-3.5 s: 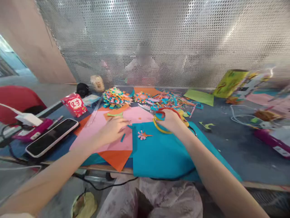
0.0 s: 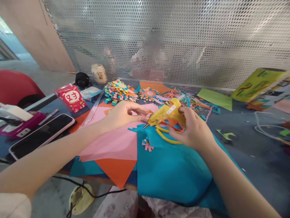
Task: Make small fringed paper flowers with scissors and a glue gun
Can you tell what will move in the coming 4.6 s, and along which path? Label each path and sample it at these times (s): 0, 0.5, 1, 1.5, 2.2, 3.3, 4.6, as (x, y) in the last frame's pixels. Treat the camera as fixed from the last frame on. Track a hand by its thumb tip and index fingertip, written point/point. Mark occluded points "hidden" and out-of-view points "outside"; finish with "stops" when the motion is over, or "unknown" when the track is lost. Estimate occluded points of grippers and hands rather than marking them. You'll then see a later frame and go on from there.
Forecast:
yellow glue gun: (170, 112) (168, 113) (173, 110) (173, 111) (186, 112) (183, 111) (199, 101)
small yellow-green scrap: hidden hidden hidden hidden (161, 160) (161, 160) (164, 165)
left hand: (149, 117)/(150, 114) (150, 118)/(151, 116) (149, 117)/(149, 110) (151, 120)/(154, 113) (171, 115)/(176, 103) (177, 105)/(179, 105) (162, 167)/(158, 162)
right hand: (168, 125)/(174, 113) (167, 125)/(174, 114) (169, 123)/(179, 112) (169, 124)/(180, 113) (182, 121)/(177, 119) (181, 119)/(177, 121) (194, 112)/(194, 114)

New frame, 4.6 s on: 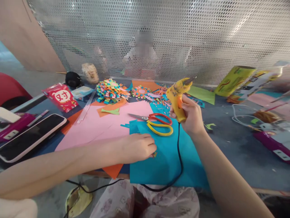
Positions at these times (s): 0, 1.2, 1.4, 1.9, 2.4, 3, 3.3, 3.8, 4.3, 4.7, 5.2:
yellow glue gun: (178, 94) (209, 84) (209, 84) (211, 85) (210, 84) (210, 84) (210, 85) (203, 84) (179, 94) (174, 96) (165, 100)
small blue paper strip: hidden hidden hidden hidden hidden hidden hidden hidden hidden (118, 126) (131, 113)
left hand: (152, 157)/(149, 153) (170, 92)/(169, 89) (169, 90)/(168, 87) (165, 91)/(166, 90) (165, 95)/(165, 97) (168, 94)/(161, 95) (159, 98)/(163, 94) (147, 106)/(152, 97) (122, 126)/(129, 119) (119, 123)/(123, 115) (129, 117)/(129, 112)
right hand: (178, 105)/(178, 107) (201, 96)/(199, 99) (202, 96)/(201, 99) (202, 96)/(200, 100) (201, 96)/(199, 100) (200, 95)/(199, 99) (200, 95)/(199, 100) (195, 95)/(196, 96) (170, 105)/(180, 98) (167, 107)/(177, 100) (159, 114)/(171, 104)

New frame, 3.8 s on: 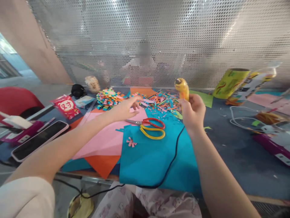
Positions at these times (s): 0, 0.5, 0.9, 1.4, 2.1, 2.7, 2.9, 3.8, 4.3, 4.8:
yellow glue gun: (183, 90) (164, 99) (160, 101) (153, 106) (158, 108) hidden hidden (177, 116) (179, 121) (179, 121)
small pink and orange paper flower: (131, 142) (131, 142) (131, 142) (131, 142) (131, 142) (131, 142) (131, 142) (131, 142) (131, 142) (129, 128)
small blue paper strip: hidden hidden (113, 130) (122, 118) (120, 121) (120, 121) (120, 122) (121, 120) (120, 119) (117, 115)
left hand: (139, 111)/(143, 103) (117, 131)/(124, 124) (114, 127)/(118, 120) (120, 121)/(121, 117) (120, 123)/(119, 123) (120, 123)/(119, 124) (120, 123)/(119, 123) (119, 122)/(120, 120) (118, 121)/(121, 119) (115, 117)/(117, 115)
right hand: (180, 99)/(183, 100) (159, 109)/(169, 103) (157, 111)/(165, 105) (149, 118)/(159, 108) (152, 116)/(161, 122) unknown

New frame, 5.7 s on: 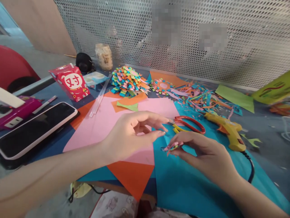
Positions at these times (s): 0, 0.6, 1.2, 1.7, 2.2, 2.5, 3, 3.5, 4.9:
small pink and orange paper flower: (174, 147) (175, 148) (174, 148) (177, 148) (176, 155) (176, 156) (175, 155) (175, 154) (170, 131)
small blue paper strip: (165, 129) (167, 143) (165, 147) (171, 148) (168, 149) (169, 147) (169, 147) (166, 152) hidden
left hand: (161, 133)/(169, 125) (166, 140)/(169, 133) (164, 142)/(168, 136) (167, 140)/(172, 134) (170, 161)/(170, 142) (169, 162)/(170, 142) (169, 161)/(170, 142) (172, 146)/(172, 142) (171, 135)/(157, 134)

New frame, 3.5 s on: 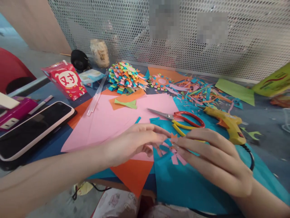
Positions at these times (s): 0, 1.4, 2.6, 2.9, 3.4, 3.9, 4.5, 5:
yellow glue gun: (228, 123) (228, 123) (267, 88) (230, 106) (222, 112) (225, 112) (224, 115) (223, 112)
small pink and orange paper flower: (174, 149) (168, 126) (156, 113) (154, 112) (154, 113) (153, 113) (153, 112) (150, 111)
left hand: (170, 141)/(171, 137) (170, 131)/(156, 130) (157, 114)/(151, 118) (157, 114)/(149, 118) (156, 113)/(148, 117) (157, 114)/(147, 118) (158, 113)/(148, 118) (155, 110)/(146, 117)
right hand: (186, 155)/(176, 157) (168, 132)/(169, 145) (236, 102)/(267, 101) (203, 115)/(235, 135) (202, 119)/(222, 128) (207, 119)/(221, 126) (206, 120)/(218, 123) (208, 118)/(223, 119)

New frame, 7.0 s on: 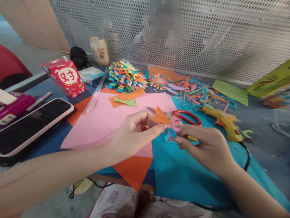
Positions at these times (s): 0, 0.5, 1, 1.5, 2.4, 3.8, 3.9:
small pink and orange paper flower: (169, 123) (171, 125) (173, 127) (173, 127) (172, 146) (173, 138) (172, 138)
left hand: (167, 125)/(161, 128) (169, 128)/(164, 129) (170, 131)/(163, 131) (167, 131)/(166, 132) (162, 134)/(175, 116) (171, 142)/(162, 131) (170, 142)/(162, 130)
right hand: (171, 132)/(178, 145) (173, 131)/(178, 145) (175, 134)/(181, 148) (179, 136)/(181, 147) (173, 146)/(179, 155) (184, 141)/(176, 140) (183, 142)/(175, 139)

